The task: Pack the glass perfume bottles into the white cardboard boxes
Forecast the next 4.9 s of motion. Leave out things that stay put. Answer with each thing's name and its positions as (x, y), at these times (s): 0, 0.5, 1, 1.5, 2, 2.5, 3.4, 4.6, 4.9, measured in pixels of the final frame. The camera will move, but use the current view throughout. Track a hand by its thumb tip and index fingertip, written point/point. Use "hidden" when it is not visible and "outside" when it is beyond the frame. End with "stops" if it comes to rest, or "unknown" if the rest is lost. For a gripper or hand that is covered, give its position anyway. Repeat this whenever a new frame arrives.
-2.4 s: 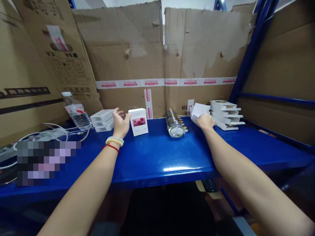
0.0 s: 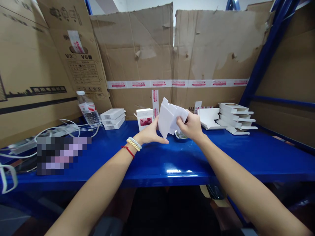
white box with red flower picture: (145, 119) (145, 119) (145, 119) (145, 119) (145, 119) (145, 120) (156, 130) (162, 135) (161, 134)
white folding cardboard insert: (172, 118) (166, 124) (167, 125) (163, 117) (173, 116) (177, 116) (172, 122) (178, 116) (179, 116)
left hand: (168, 142)/(167, 116) (170, 136)/(168, 126) (171, 134)/(169, 128) (168, 124)/(161, 119) (172, 134)/(169, 117) (150, 119)/(132, 109) (151, 126)/(157, 117) (168, 144)/(170, 122) (168, 145)/(169, 122)
right hand: (178, 118)/(180, 120) (173, 126)/(172, 119) (176, 120)/(167, 118) (175, 116)/(172, 111) (164, 127)/(172, 111) (170, 120)/(179, 108) (172, 123)/(169, 118) (172, 121)/(177, 110) (172, 124)/(179, 104)

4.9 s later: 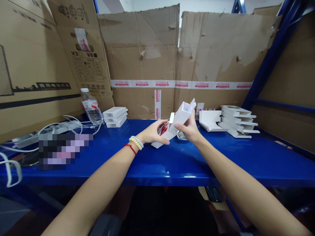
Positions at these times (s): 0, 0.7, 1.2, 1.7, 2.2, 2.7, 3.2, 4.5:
white box with red flower picture: (164, 134) (166, 134) (163, 131) (159, 131) (162, 130) (161, 128) (158, 125) (158, 127)
white folding cardboard insert: (182, 116) (186, 114) (179, 115) (161, 119) (166, 125) (162, 123) (157, 115) (158, 117)
left hand: (169, 144)/(171, 122) (173, 145)/(172, 123) (171, 141)/(170, 119) (164, 138)/(166, 120) (165, 135)/(168, 117) (161, 135)/(163, 125) (157, 132)/(157, 125) (157, 130)/(157, 119)
right hand: (175, 124)/(183, 105) (179, 123)/(183, 108) (176, 124)/(180, 104) (170, 127)/(171, 124) (170, 128)/(169, 124) (169, 132)/(167, 130) (200, 123)/(196, 122) (199, 120)/(197, 119)

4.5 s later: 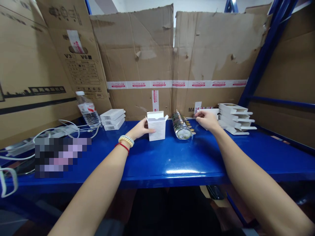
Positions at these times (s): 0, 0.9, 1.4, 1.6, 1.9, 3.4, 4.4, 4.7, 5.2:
white box with red flower picture: (157, 128) (139, 125) (132, 124) (131, 116) (109, 110) (109, 109) (111, 110) stops
right hand: (198, 119)/(195, 118) (201, 118)/(200, 118) (198, 118)/(198, 118) (198, 119)/(197, 119) (196, 120)/(195, 119) (195, 121)/(194, 120) (193, 122)/(192, 122) stops

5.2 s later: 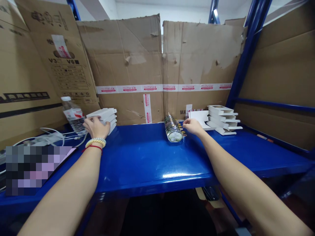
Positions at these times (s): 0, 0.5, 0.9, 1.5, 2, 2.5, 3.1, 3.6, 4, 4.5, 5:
white box with yellow flower picture: (220, 109) (220, 109) (220, 109) (220, 111) (219, 111) (202, 89) (159, 128) (158, 128) (158, 129) (159, 129) (161, 128)
left hand: (109, 122)/(101, 117) (109, 122)/(96, 117) (109, 121)/(86, 119) (106, 120)/(88, 119) (108, 123)/(87, 123) (106, 117)/(85, 115) (157, 146)/(155, 116) (151, 139)/(150, 120) (152, 140)/(151, 119) (154, 140)/(152, 118) (155, 139)/(153, 118)
right hand: (184, 126)/(183, 126) (192, 125)/(191, 122) (195, 117)/(195, 115) (219, 115)/(231, 110) (217, 111)/(233, 106) (204, 97)/(220, 86) (170, 136)/(165, 114) (173, 122)/(169, 111) (168, 128)/(164, 119) (169, 124)/(165, 119) (171, 122)/(167, 117)

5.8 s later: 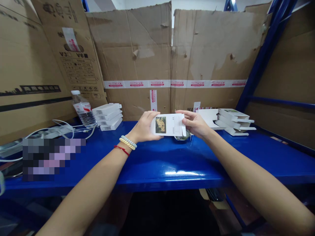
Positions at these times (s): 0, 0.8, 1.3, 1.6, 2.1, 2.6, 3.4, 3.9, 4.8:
white box with yellow flower picture: (168, 125) (168, 124) (168, 124) (171, 124) (166, 116) (157, 112) (157, 127) (156, 126) (153, 130)
left hand: (161, 136)/(161, 115) (163, 137)/(162, 117) (163, 137)/(161, 118) (167, 138)/(165, 118) (160, 126)/(151, 103) (158, 122)/(155, 114) (146, 126)/(150, 121) (148, 127)/(150, 123) (149, 127)/(150, 123)
right hand: (181, 120)/(175, 113) (180, 114)/(174, 111) (179, 114)/(174, 112) (185, 111)/(176, 110) (177, 119)/(176, 115) (188, 113)/(186, 114) (202, 118)/(199, 118) (210, 124)/(208, 122) (202, 128)/(204, 128)

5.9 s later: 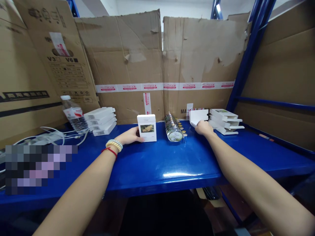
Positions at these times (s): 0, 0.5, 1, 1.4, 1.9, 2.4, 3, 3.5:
white folding cardboard insert: (198, 117) (200, 117) (197, 111) (170, 105) (155, 124) (152, 128) (152, 132) (153, 134)
left hand: (146, 141)/(148, 130) (147, 140)/(148, 128) (138, 119)/(131, 109) (134, 115)/(142, 111) (143, 124)/(146, 110) (145, 116)/(144, 115) (156, 133)/(153, 129) (158, 132)/(155, 130)
right hand: (195, 129)/(198, 127) (193, 126)/(197, 127) (199, 118)/(197, 116) (178, 118)/(177, 125) (168, 128)/(169, 132) (171, 132)/(164, 129) (171, 132)/(178, 132) (167, 130)/(160, 127)

